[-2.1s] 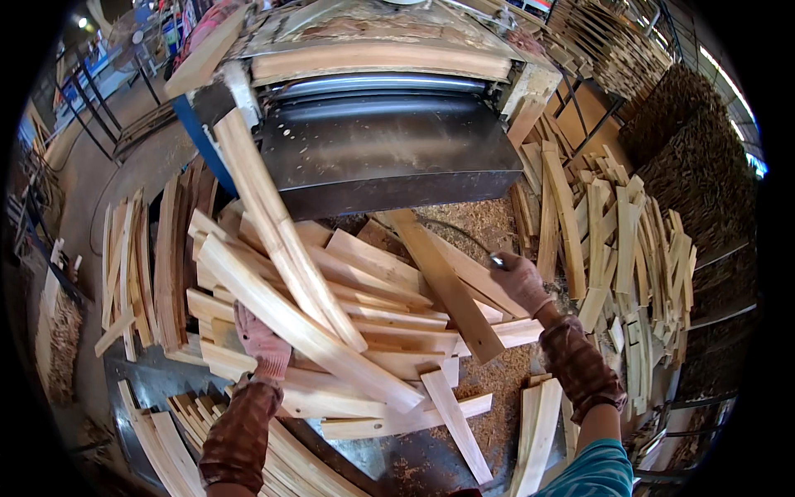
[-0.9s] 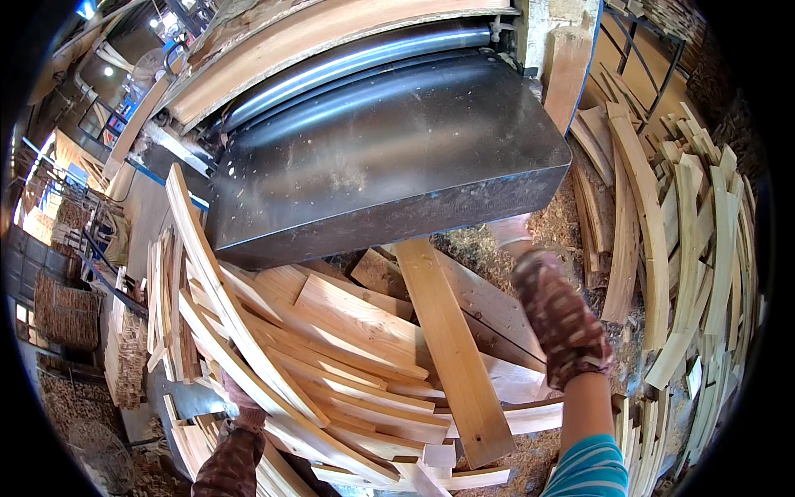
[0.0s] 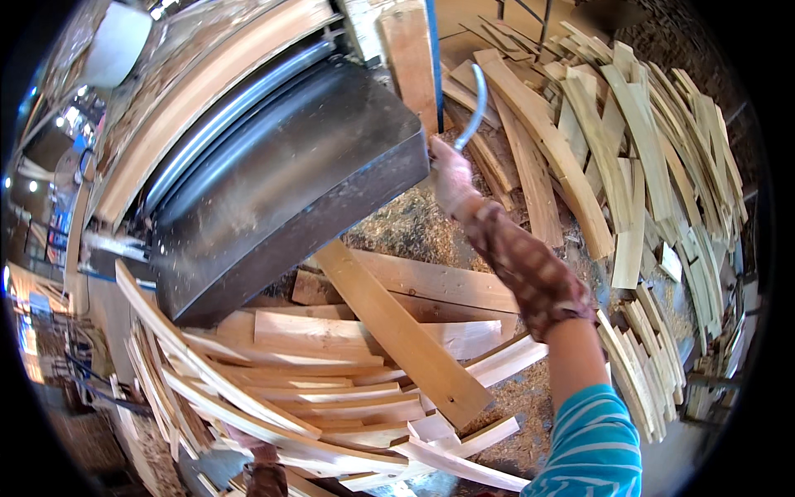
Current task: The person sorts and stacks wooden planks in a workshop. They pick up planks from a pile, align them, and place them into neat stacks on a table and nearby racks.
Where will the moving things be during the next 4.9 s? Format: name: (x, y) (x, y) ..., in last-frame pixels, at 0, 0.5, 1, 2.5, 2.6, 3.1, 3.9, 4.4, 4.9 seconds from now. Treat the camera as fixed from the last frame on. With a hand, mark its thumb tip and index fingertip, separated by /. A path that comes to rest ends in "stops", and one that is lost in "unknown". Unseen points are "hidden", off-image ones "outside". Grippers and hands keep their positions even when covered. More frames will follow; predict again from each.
curved metal sickle: (476, 119) (456, 134) (459, 180) hidden hidden hidden hidden hidden hidden
left hand: (235, 411)/(222, 399) (237, 415)/(223, 405) (232, 409)/(229, 395) (245, 422)/(231, 414) (245, 419)/(231, 410) (232, 426)/(230, 414) (233, 421)/(230, 407) (241, 408)/(236, 396) (264, 395)/(234, 383)
right hand: (446, 139)/(438, 143) (414, 163)/(409, 170) (447, 206)/(452, 216) (405, 178)/(406, 177) (405, 176)/(407, 175) (403, 178)/(404, 176) (405, 175)/(405, 172) (437, 179)/(435, 177) (406, 173)/(390, 136)

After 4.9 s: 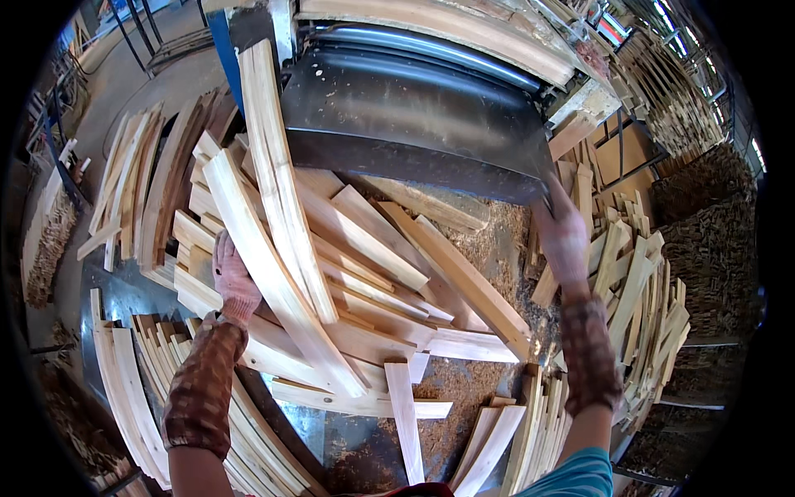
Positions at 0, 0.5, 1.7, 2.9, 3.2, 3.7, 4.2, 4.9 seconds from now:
curved metal sickle: hidden hidden hidden (453, 249) (493, 255) (541, 282) stops
thick rough wooden beam: (431, 204) (431, 204) (431, 204) (431, 204) (431, 204) (431, 204) (474, 184) (487, 163)
left hand: (268, 257)/(248, 227) (271, 258)/(247, 226) (270, 260)/(247, 228) (271, 258)/(251, 227) (219, 237)/(208, 217) (446, 233)/(472, 196) (467, 198)/(457, 169) (478, 175)/(472, 153)
right hand: (541, 200)/(548, 176) (534, 137)/(541, 128) (536, 134)/(541, 132) (485, 264)/(479, 252) (505, 285)/(503, 280) (524, 297)/(521, 298) (528, 299)/(524, 301) (530, 305)/(524, 303)

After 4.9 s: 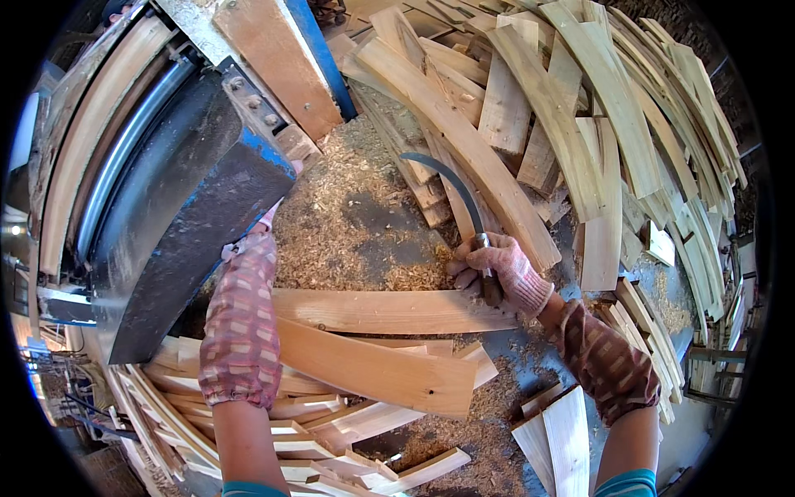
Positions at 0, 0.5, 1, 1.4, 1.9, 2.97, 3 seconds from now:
curved metal sickle: (471, 206) (478, 202) (457, 203) (462, 166) outside (118, 418) (116, 416)
thick rough wooden beam: (293, 147) (314, 139) hidden hidden hidden hidden hidden
left hand: (296, 168)/(275, 155) (303, 174)/(282, 155) (319, 322)/(319, 286) outside outside (156, 447)/(155, 445) (152, 444)/(151, 441)
right hand: (470, 255)/(464, 255) (478, 254)/(470, 255) (458, 245)/(456, 245) (465, 259)/(466, 250) outside (271, 474)/(282, 466) (273, 471)/(283, 465)

